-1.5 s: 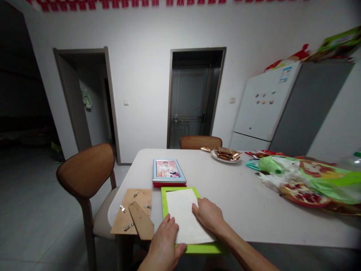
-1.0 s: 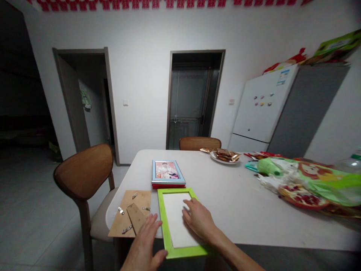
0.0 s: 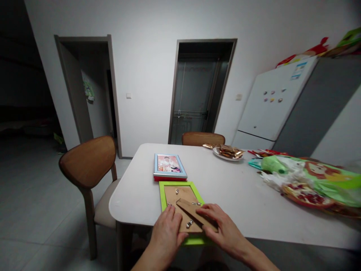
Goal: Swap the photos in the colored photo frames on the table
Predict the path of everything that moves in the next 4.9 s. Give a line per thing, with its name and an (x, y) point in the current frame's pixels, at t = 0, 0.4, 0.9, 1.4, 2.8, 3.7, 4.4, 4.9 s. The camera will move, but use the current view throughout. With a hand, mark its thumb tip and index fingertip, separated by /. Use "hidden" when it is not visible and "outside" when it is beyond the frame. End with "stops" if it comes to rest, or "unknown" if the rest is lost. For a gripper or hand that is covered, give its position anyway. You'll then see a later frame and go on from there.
green photo frame: (183, 209) (183, 209) (183, 209) (183, 209) (185, 208) (182, 210) (183, 212) (186, 194)
left hand: (184, 235)/(183, 219) (182, 230)/(182, 223) (182, 247)/(181, 227) (179, 244)/(178, 223) (174, 245)/(177, 224) (170, 250)/(172, 221) (189, 242)/(195, 231) (180, 212)/(175, 203)
right hand: (206, 228)/(195, 214) (204, 228)/(194, 214) (197, 206)/(194, 203) (194, 210)/(196, 211) (169, 209)/(168, 214) (175, 188)/(175, 190) (188, 186)/(185, 188) (189, 204)/(183, 199)

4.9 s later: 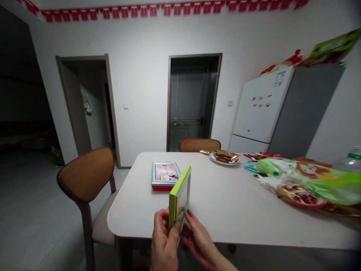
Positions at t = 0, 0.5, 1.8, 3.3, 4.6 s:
green photo frame: (180, 202) (181, 227) (224, 198) stops
photo of a woman in a yellow dress: (183, 200) (180, 224) (223, 197) stops
light blue photo frame: (166, 173) (166, 173) (166, 173) (179, 220) (178, 222)
left hand: (176, 221)/(172, 212) (167, 259)/(156, 226) (221, 221)/(214, 206) (193, 260)/(197, 234) (175, 265)/(173, 239)
right hand: (186, 213)/(182, 208) (199, 218)/(196, 207) unknown

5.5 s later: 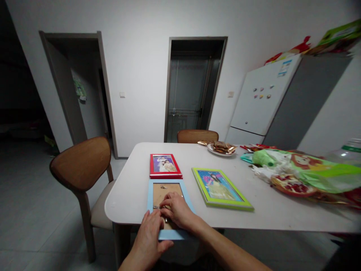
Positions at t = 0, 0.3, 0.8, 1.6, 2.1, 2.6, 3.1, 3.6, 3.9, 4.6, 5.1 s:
light blue photo frame: (171, 207) (171, 207) (172, 208) (173, 207) (174, 213) (175, 207) (181, 199) (180, 203) (181, 206) stops
pink photo of a couple: (165, 162) (165, 162) (165, 162) (165, 162) (165, 162) (165, 162) (180, 198) (153, 194) (148, 200) (151, 202) (163, 189)
brown backing board with stand: (171, 206) (171, 206) (170, 207) (171, 206) (164, 196) (131, 204) stops
left hand: (168, 245)/(167, 226) (169, 247)/(167, 231) (171, 245)/(169, 230) (171, 244)/(169, 229) (153, 201)/(151, 193) (122, 204)/(122, 198) (167, 217)/(165, 198) (149, 201)/(145, 186) (138, 210)/(130, 200) (147, 229)/(150, 206) (156, 193)/(158, 189)
right hand: (162, 210)/(160, 207) (158, 207)/(157, 207) (159, 200)/(159, 200) (171, 208)/(173, 203) (166, 198)/(164, 188) (189, 202)/(188, 191) (192, 190)/(194, 177) (194, 194)/(193, 183) (193, 199)/(191, 193) (163, 198)/(163, 183) (173, 187)/(170, 183)

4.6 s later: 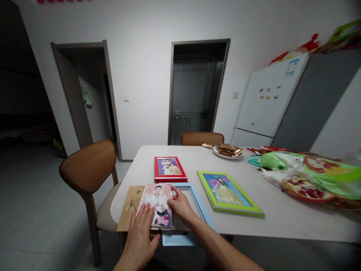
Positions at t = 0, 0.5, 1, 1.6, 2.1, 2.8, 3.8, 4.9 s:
pink photo of a couple: (156, 205) (169, 192) (185, 208) (183, 211) (185, 209) hidden hidden hidden
brown backing board with stand: (135, 209) (135, 209) (135, 209) (135, 209) (139, 204) (185, 208) (183, 209) (182, 208)
left hand: (153, 233)/(156, 209) (162, 197)/(164, 192) (174, 234)/(172, 212) (168, 237)/(170, 214) (131, 225)/(133, 209) (177, 227)/(179, 225) (182, 244)/(179, 219) (180, 247)/(178, 221)
right hand: (169, 202)/(168, 186) (179, 190)/(175, 186) (195, 198)/(186, 191) (186, 199)/(186, 188) (146, 226)/(143, 208) (201, 226)/(192, 213) (184, 207)/(181, 204) (176, 193)/(173, 191)

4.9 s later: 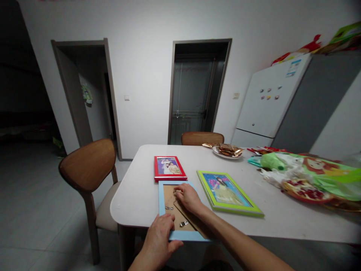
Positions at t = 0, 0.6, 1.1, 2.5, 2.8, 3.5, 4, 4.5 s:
light blue photo frame: (182, 209) (181, 209) (181, 210) (210, 189) (225, 181) (229, 190) stops
pink photo of a couple: hidden hidden hidden (214, 187) (226, 181) (228, 188) stops
red photo frame: (170, 167) (170, 167) (170, 167) (170, 167) (170, 167) (170, 167) (170, 177) (193, 192)
purple wedding photo: (169, 166) (169, 166) (169, 166) (169, 166) (169, 166) (169, 166) (171, 176) hidden
left hand: (179, 247)/(177, 221) (178, 246)/(176, 219) (177, 246)/(175, 220) (213, 197)/(201, 184) (214, 193)/(206, 180) (180, 185)/(176, 180) (162, 180)/(164, 182) (194, 218)/(193, 197)
right hand: (176, 193)/(172, 191) (172, 187)/(174, 188) (174, 187)/(174, 188) (221, 193)/(218, 184) (238, 183)/(235, 176) (187, 179)/(185, 173) (169, 194)/(168, 189) (204, 177)/(199, 171)

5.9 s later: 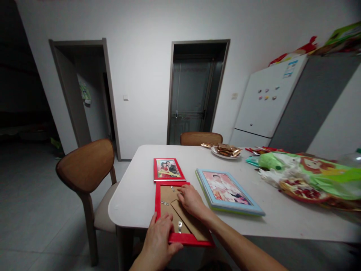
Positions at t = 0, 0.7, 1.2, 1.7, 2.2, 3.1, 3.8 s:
red photo frame: (180, 212) (178, 211) (178, 211) (178, 212) (178, 210) (181, 212) (182, 205)
purple wedding photo: hidden hidden hidden hidden hidden (179, 210) (180, 202)
brown backing board with stand: (179, 211) (177, 209) (177, 210) (177, 210) (176, 208) (140, 204) (137, 209)
left hand: (180, 249)/(177, 224) (181, 249)/(176, 219) (180, 248)/(178, 223) (180, 249)/(177, 230) (178, 246)/(176, 221) (131, 206)/(129, 200) (164, 219)/(163, 201)
right hand: (180, 193)/(178, 193) (164, 204)/(164, 201) (165, 200)/(165, 200) (187, 231)/(179, 231) (182, 216)/(177, 204) (195, 206)/(193, 197) (192, 194)/(196, 181)

